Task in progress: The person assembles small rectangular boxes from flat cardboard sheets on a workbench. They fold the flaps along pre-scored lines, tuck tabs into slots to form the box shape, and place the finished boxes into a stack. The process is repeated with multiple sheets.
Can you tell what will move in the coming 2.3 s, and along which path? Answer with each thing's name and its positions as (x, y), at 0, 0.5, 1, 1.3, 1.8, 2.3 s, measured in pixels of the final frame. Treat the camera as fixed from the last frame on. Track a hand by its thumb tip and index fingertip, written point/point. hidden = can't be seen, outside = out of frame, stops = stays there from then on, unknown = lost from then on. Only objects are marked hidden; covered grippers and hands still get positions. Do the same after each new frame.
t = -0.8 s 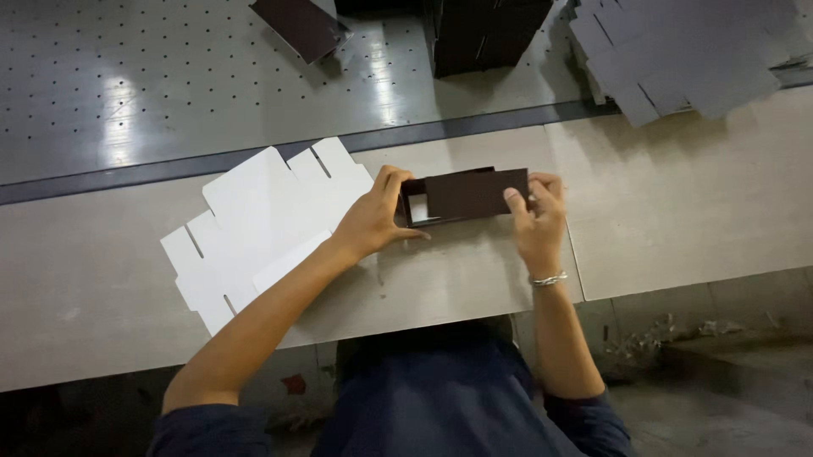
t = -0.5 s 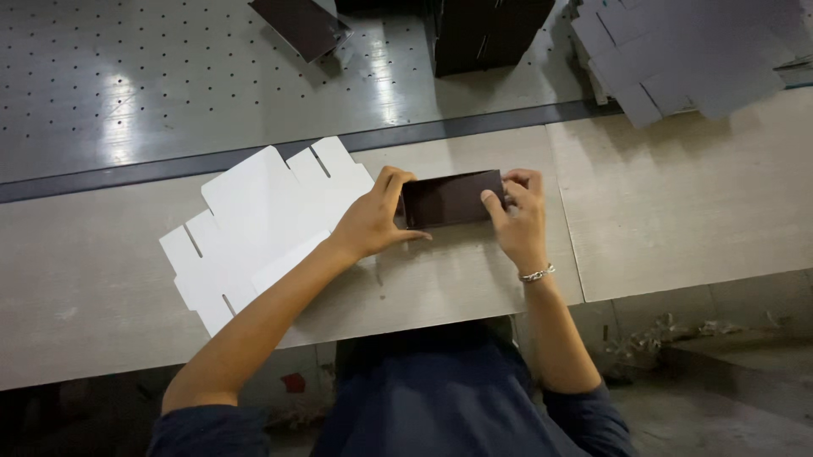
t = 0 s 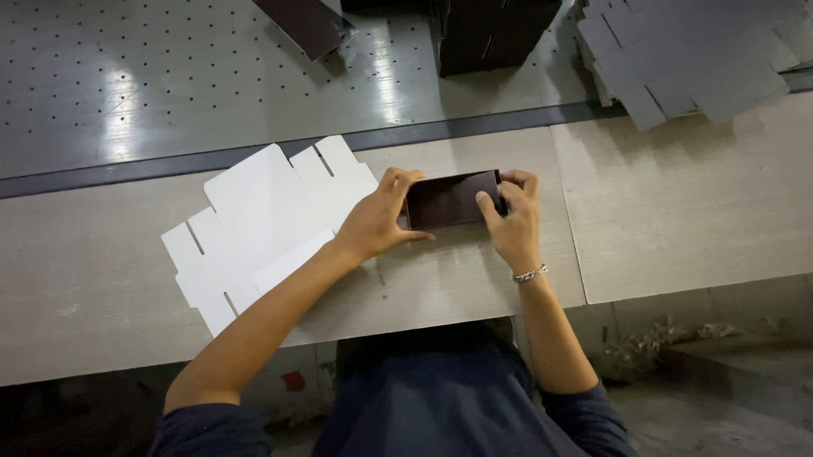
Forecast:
small dark brown open box: (453, 201) (452, 199) (453, 195) (465, 199) outside outside
left hand: (435, 242)/(422, 182) (437, 241)/(449, 214) (490, 264)/(492, 209) (416, 242)/(440, 218) (323, 17)/outside outside
right hand: (480, 196)/(494, 205) (476, 190)/(488, 175) (496, 189)/(496, 174) (495, 180)/(509, 170) (417, 157)/(427, 172) (431, 144)/(433, 159)

